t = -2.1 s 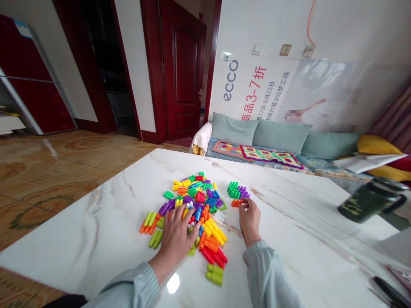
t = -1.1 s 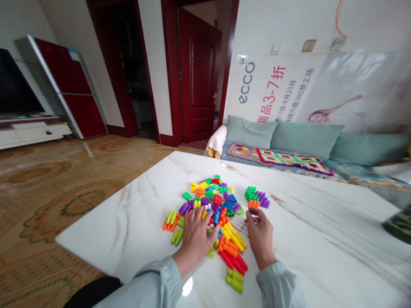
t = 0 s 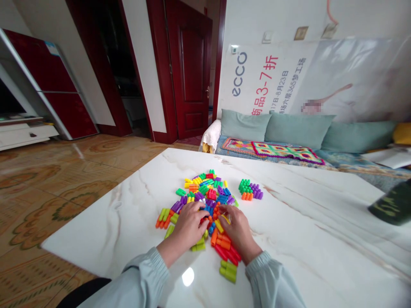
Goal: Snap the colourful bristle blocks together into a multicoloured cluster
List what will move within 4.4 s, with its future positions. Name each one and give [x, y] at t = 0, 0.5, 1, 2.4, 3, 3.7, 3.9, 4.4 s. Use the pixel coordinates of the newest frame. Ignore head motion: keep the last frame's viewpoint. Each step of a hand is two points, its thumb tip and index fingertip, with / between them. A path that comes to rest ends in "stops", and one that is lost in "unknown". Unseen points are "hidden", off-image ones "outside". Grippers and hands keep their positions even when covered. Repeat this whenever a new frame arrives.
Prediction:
orange bristle block: [217, 210] [217, 210] [217, 212] [247, 200] stops
orange bristle block: [207, 214] [206, 206] [204, 208] [205, 205] [205, 206] [215, 214] [223, 209] [230, 204]
left hand: [206, 219]/[211, 215] [202, 205]/[204, 202] [204, 200]/[204, 201] [206, 205]/[205, 199] [207, 205]/[205, 199] [211, 220]/[216, 206] [206, 219]/[215, 202] [201, 218]/[210, 222]
right hand: [222, 216]/[218, 208] [225, 210]/[223, 205] [225, 209]/[215, 204] [244, 207]/[244, 206] [243, 208]/[242, 203] [218, 218]/[218, 214] [225, 210]/[225, 209] [232, 206]/[233, 206]

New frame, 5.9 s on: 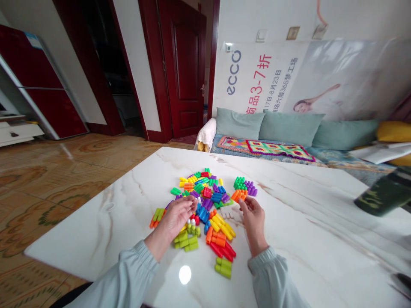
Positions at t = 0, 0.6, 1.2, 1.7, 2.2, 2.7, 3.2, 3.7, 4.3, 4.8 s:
orange bristle block: [239, 196] [259, 194] [242, 199] stops
yellow bristle block: [218, 219] [218, 219] [218, 219] [218, 219] [218, 219] [218, 219] [214, 219] [212, 221] [209, 214] [212, 209]
yellow bristle block: [214, 224] [214, 224] [214, 224] [214, 224] [214, 224] [214, 224] [209, 225] [211, 225] [203, 203] [205, 208]
left hand: [192, 203]/[192, 199] [202, 210]/[205, 208] [204, 232]/[209, 224] [203, 231]/[209, 225] [209, 235]/[212, 221] [208, 234]/[211, 232] [202, 227]/[207, 225] [209, 226]/[213, 215] [206, 216]/[208, 211] [210, 211]/[208, 203]
right hand: [243, 198]/[243, 198] [260, 196]/[262, 196] [246, 201]/[246, 198] [244, 200]/[247, 198] [237, 198]/[236, 201] [217, 225]/[218, 211] [219, 224]/[214, 209] [216, 215]/[213, 210] [211, 219]/[210, 209] [211, 217]/[212, 206]

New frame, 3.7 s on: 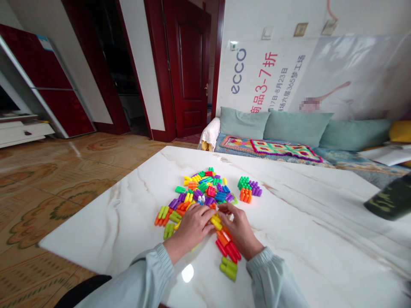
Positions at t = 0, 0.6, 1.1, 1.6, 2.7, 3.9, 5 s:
yellow bristle block: [217, 220] [214, 213] [218, 208] [218, 207] [218, 209] [256, 198] [256, 194]
yellow bristle block: [215, 224] [208, 202] [210, 207] [211, 210] [200, 212] [203, 206] [211, 209]
left hand: [213, 225]/[217, 215] [210, 215]/[213, 210] [215, 211]/[212, 202] [221, 220]/[219, 221] [215, 214]/[213, 209] [206, 210]/[205, 205] [212, 207]/[210, 204]
right hand: [221, 214]/[217, 209] [215, 218]/[214, 208] [216, 216]/[217, 205] [219, 214]/[216, 210] [220, 212]/[220, 209] [256, 198]/[261, 196] [212, 221]/[213, 204]

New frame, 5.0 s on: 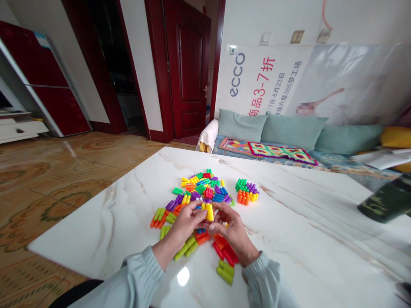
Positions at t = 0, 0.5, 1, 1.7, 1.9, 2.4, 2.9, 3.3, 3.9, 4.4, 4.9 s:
yellow bristle block: [209, 211] [212, 215] [244, 194] [255, 202] stops
yellow bristle block: [228, 231] [228, 231] [228, 231] [228, 231] [228, 231] [228, 231] [225, 220] [262, 197] [256, 205] stops
left hand: [210, 209]/[208, 206] [215, 214]/[211, 205] [217, 222]/[218, 215] [225, 269]/[234, 245] [230, 292]/[237, 256] [227, 266]/[224, 247] [220, 245]/[220, 235] [216, 236]/[220, 230] [217, 237]/[218, 237] stops
right hand: [210, 224]/[210, 206] [218, 218]/[212, 206] [246, 199]/[246, 197] [263, 204]/[260, 198] [258, 204]/[258, 205] [247, 204]/[247, 208] [226, 222]/[223, 219] [264, 200]/[262, 198] [263, 208]/[262, 202] [255, 210]/[253, 211] [253, 209]/[253, 209]

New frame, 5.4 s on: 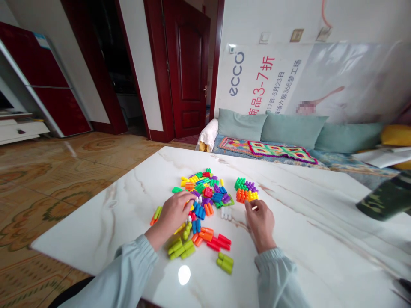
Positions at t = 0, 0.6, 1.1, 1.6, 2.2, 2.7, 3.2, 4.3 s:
yellow bristle block: [189, 208] [191, 207] [197, 199] [203, 203] [209, 210] [215, 210] [214, 209] [256, 205]
left hand: [190, 202]/[197, 200] [185, 212]/[195, 201] [196, 205]/[200, 195] [206, 202]/[202, 196] [208, 200]/[208, 208] [212, 207]/[212, 216] [214, 211]/[211, 203] [203, 209]/[208, 207]
right hand: [247, 202]/[249, 209] [238, 203]/[240, 210] [232, 205]/[234, 212] [215, 217]/[213, 199] [213, 218]/[210, 206] [219, 211]/[217, 206] [213, 216]/[213, 210] [257, 207]/[261, 203]

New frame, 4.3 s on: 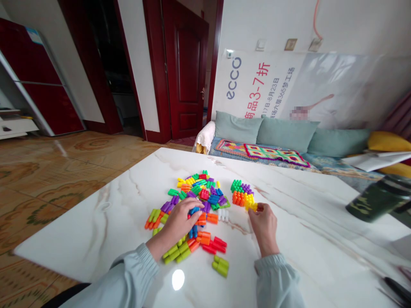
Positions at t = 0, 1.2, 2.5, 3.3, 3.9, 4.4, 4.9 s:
left hand: [200, 211]/[205, 209] [203, 224]/[210, 219] [223, 205]/[226, 205] [224, 211]/[228, 208] [223, 206]/[224, 207] [189, 205]/[199, 194] [209, 224]/[208, 207]
right hand: [253, 209]/[257, 206] [250, 207]/[253, 202] [229, 213]/[224, 211] [231, 212]/[227, 208] [229, 213]/[224, 210] stops

